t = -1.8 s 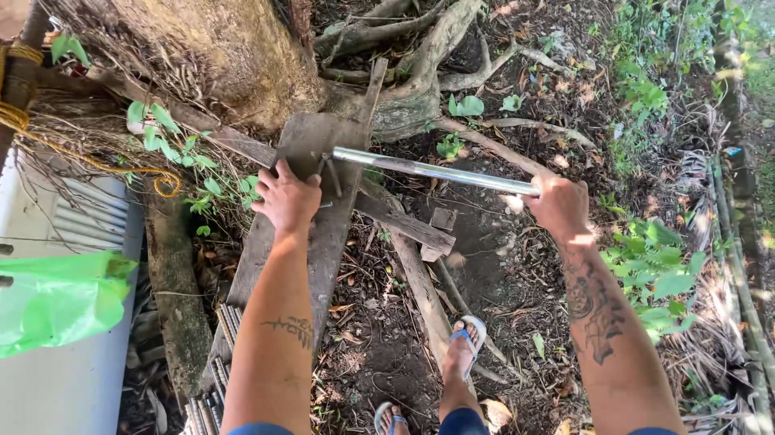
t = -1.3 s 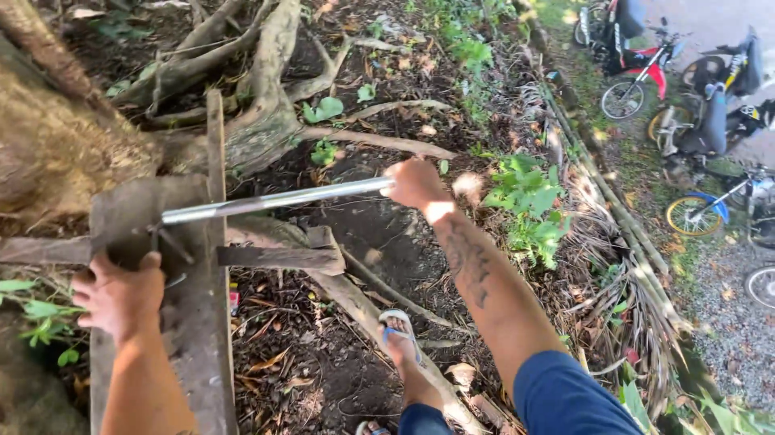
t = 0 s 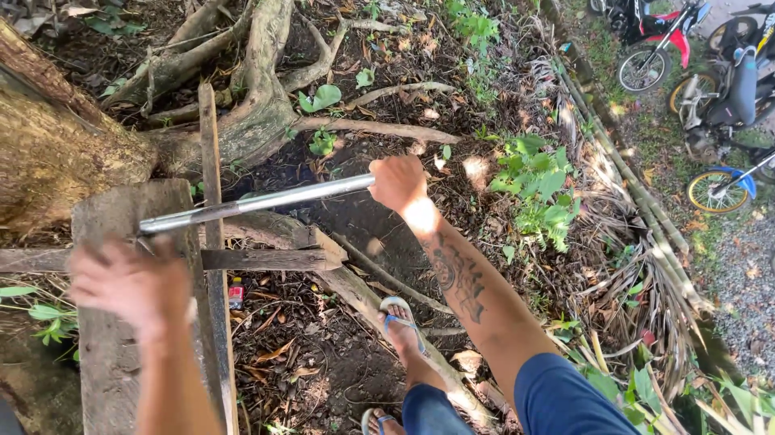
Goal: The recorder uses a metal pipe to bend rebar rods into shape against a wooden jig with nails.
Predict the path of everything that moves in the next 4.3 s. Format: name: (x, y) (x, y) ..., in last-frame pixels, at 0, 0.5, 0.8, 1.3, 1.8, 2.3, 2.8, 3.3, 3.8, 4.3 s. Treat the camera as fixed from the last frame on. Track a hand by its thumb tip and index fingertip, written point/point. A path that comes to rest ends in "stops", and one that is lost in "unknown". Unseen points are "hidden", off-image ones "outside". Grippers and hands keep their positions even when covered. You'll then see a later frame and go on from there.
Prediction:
silver metal pipe: (269, 201) (273, 201) (281, 205) (283, 256) (296, 257) (295, 251) (301, 253) (266, 255) (256, 240) (271, 271)
left hand: (154, 238)/(110, 241) (379, 173)/(367, 186) (388, 188)/(374, 199) (394, 281)/(384, 290) (332, 346)/(320, 325) (285, 374)/(265, 354) (279, 358)/(258, 346) (304, 273)/(295, 275) (390, 265)/(376, 267) (398, 297)/(367, 312)
right hand: (377, 179)/(381, 180) (379, 187)/(384, 186) (398, 194)/(409, 200) (392, 282)/(405, 301) (400, 314)/(411, 303) (393, 305)/(402, 309) (382, 277)/(385, 299) (357, 268)/(356, 295) (350, 267)/(349, 275) (352, 304)/(338, 320)

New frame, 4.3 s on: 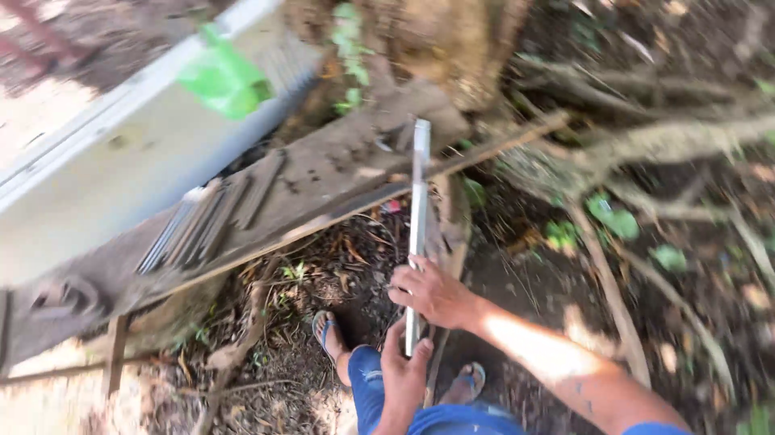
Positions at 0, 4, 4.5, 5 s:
silver metal pipe: (417, 236) hidden (376, 229) (374, 256)

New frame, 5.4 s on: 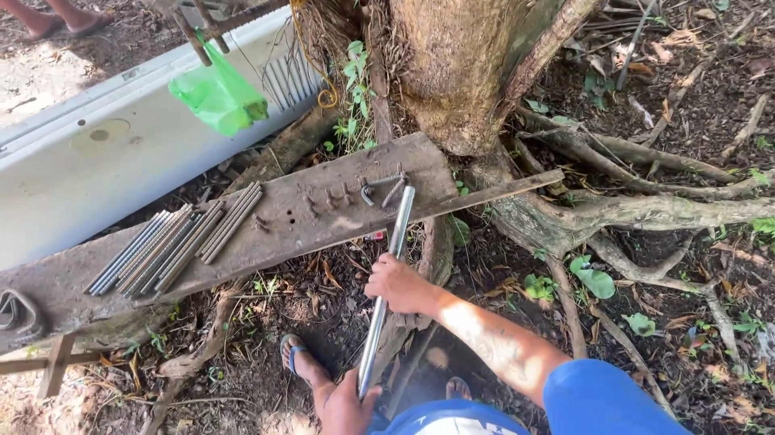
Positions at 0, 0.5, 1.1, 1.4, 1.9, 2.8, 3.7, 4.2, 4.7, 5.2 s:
silver metal pipe: (383, 298) (377, 294) (364, 322) (352, 319) (359, 305) (360, 299) (361, 290) (367, 290) (368, 293) (375, 303)
left hand: (374, 392)/(358, 369) (371, 392)/(354, 368) (366, 407)/(351, 389) (356, 406)/(344, 388) (360, 377)/(350, 361) (359, 375)/(351, 363) (364, 355)/(362, 362) (369, 347)/(376, 357) (372, 342)/(376, 351) (380, 345)/(389, 353)
right hand: (383, 297)/(381, 301) (374, 303)/(373, 314) (379, 311)/(362, 293) (373, 293)/(370, 268) (355, 287)/(362, 283) (372, 283)/(373, 276) (375, 299)/(377, 293) (373, 302)/(376, 299) (373, 304)/(376, 299) (371, 301)/(383, 299)

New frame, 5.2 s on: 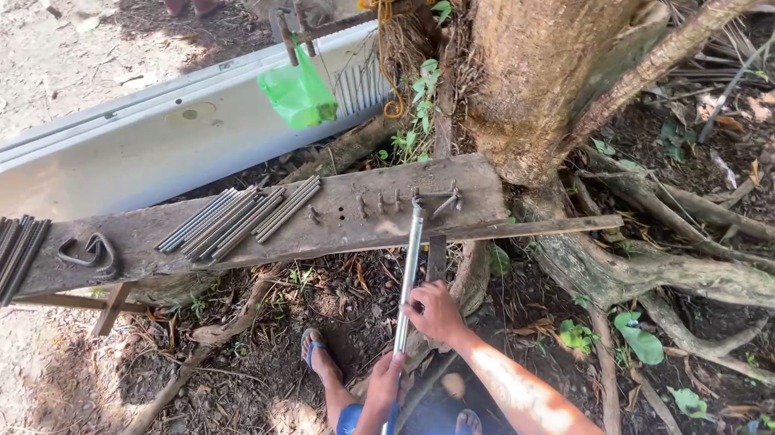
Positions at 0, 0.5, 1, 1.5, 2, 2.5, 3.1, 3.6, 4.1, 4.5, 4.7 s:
silver metal pipe: (404, 312) (400, 302) (399, 298) (403, 312) (410, 288) (421, 277) (430, 313) (427, 301) (420, 292) (415, 281) (421, 289)
left hand: (401, 354)/(408, 365) (391, 352)/(396, 359) (390, 349)/(393, 357) (391, 361)/(386, 363) (387, 343)/(377, 334) (398, 331)/(390, 326) (431, 358)/(429, 349) (417, 363)/(406, 347) (402, 355)/(392, 343) (396, 342)/(385, 330) (410, 353)/(402, 343)
right hand: (402, 308)/(414, 309) (410, 302)/(418, 307) (406, 305)/(412, 299) (415, 294)/(421, 291) (415, 295)/(428, 275) (414, 296)/(429, 276) (443, 292)/(449, 274) (432, 292)/(443, 274) (426, 287)/(438, 276) stops

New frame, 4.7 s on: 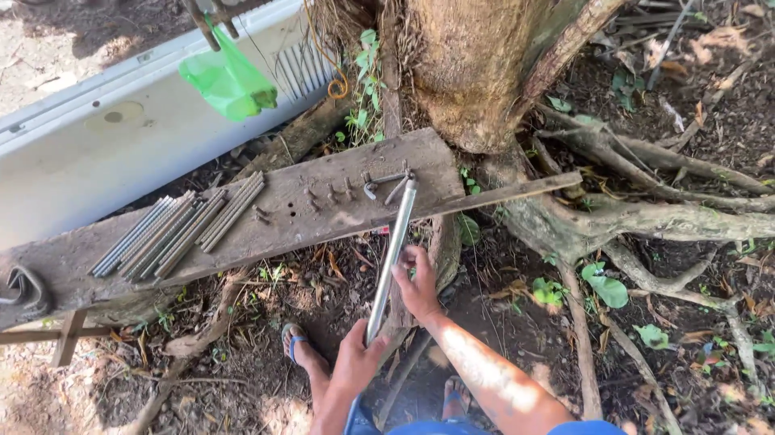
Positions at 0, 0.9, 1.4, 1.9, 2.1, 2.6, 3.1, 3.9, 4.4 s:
silver metal pipe: (389, 267) (356, 303) (351, 299) (355, 276) (347, 294) (344, 290) (350, 288) (359, 286) (359, 288)
left hand: (385, 333)/(377, 323) (356, 353)/(367, 355) (361, 337)/(358, 340) (350, 347)/(344, 340) (345, 355)/(340, 350) (344, 352)/(341, 349) (353, 350)/(346, 343) (358, 346)/(347, 329) (359, 353)/(347, 339)
right hand: (392, 263)/(400, 252) (380, 272)/(385, 266) (378, 271)/(386, 267) (381, 267)/(385, 266) (382, 266)/(384, 263) (402, 216)/(412, 197) (410, 188)/(410, 145) (390, 169)/(382, 164) (396, 166)/(397, 163)

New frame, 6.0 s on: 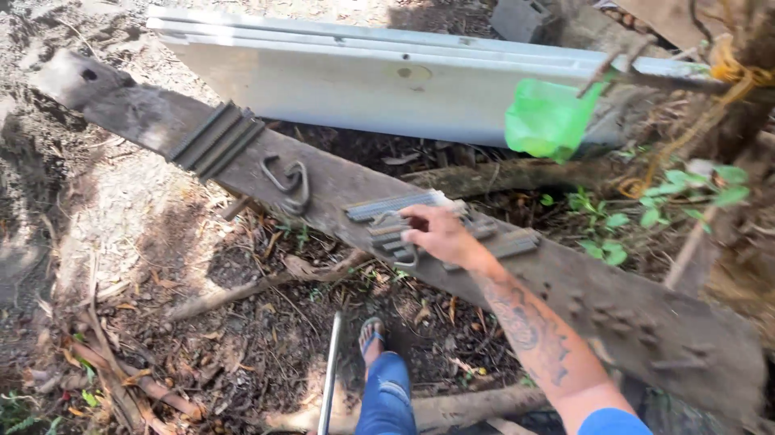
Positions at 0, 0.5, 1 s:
short bent rebar piece: (397, 237) (313, 186) (312, 188)
right hand: (405, 238)/(400, 218) (326, 191)/(314, 188) (341, 212)/(319, 200)

